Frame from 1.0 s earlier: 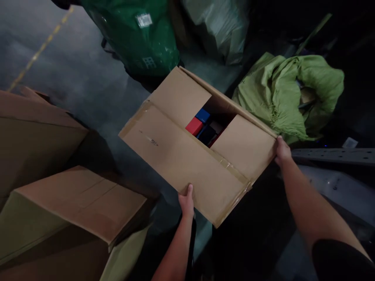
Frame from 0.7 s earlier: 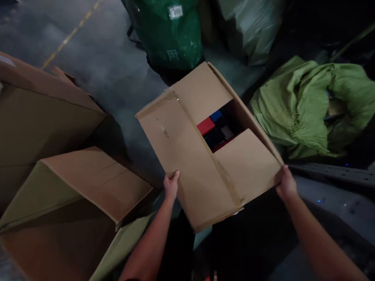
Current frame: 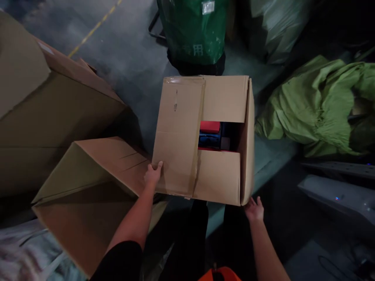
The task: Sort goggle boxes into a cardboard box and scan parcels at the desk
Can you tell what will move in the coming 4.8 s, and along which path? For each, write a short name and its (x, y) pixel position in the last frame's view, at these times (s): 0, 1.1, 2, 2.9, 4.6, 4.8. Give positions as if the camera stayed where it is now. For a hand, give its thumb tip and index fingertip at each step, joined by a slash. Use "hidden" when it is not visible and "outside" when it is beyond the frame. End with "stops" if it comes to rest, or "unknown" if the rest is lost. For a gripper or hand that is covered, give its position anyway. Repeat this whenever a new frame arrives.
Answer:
brown cardboard box of goggle boxes: (202, 140) (205, 132) (221, 118) (219, 119) outside outside
right hand: (258, 194)/(250, 197) (244, 179)/(243, 182) (258, 150)/(271, 142) (267, 154)/(274, 146) outside unknown

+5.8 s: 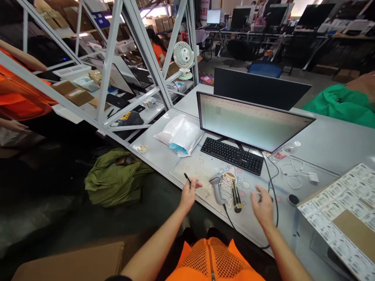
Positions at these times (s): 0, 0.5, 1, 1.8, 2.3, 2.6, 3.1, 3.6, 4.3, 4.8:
black marker pen: (189, 180) (187, 164) stops
left hand: (195, 181)/(203, 185) (184, 166)/(187, 161) stops
right hand: (239, 194)/(239, 187) (252, 198)/(266, 195) (254, 195)/(263, 192) (259, 195)/(265, 193) (259, 196)/(265, 193) (258, 197)/(265, 194) (254, 196)/(262, 192) stops

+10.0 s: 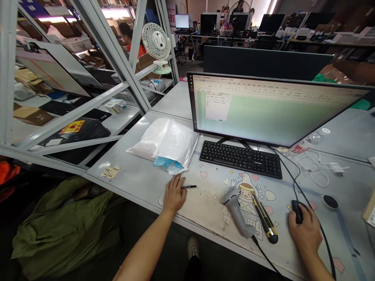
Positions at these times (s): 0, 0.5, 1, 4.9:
black marker pen: (188, 187) (188, 187) (188, 187) outside
right hand: (293, 212)/(300, 203) (292, 211)/(300, 203) (292, 211)/(300, 203) outside

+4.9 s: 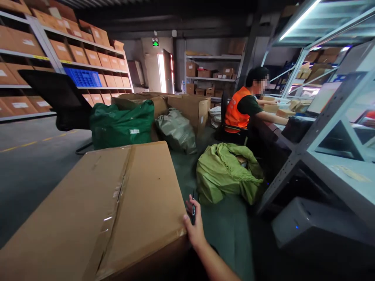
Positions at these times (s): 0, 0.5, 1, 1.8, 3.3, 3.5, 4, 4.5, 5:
brown cardboard box of goggle boxes: (111, 215) (111, 213) (103, 220) (114, 199) (131, 181) (131, 182) (134, 179) stops
black marker pen: (193, 211) (190, 219) (188, 202) (175, 138) (182, 162) (169, 168) stops
right hand: (184, 217)/(188, 202) (180, 223)/(186, 210) (182, 199)/(185, 194) (168, 134)/(172, 140) (179, 160)/(178, 158) (162, 170)/(164, 167) (162, 165)/(165, 166) stops

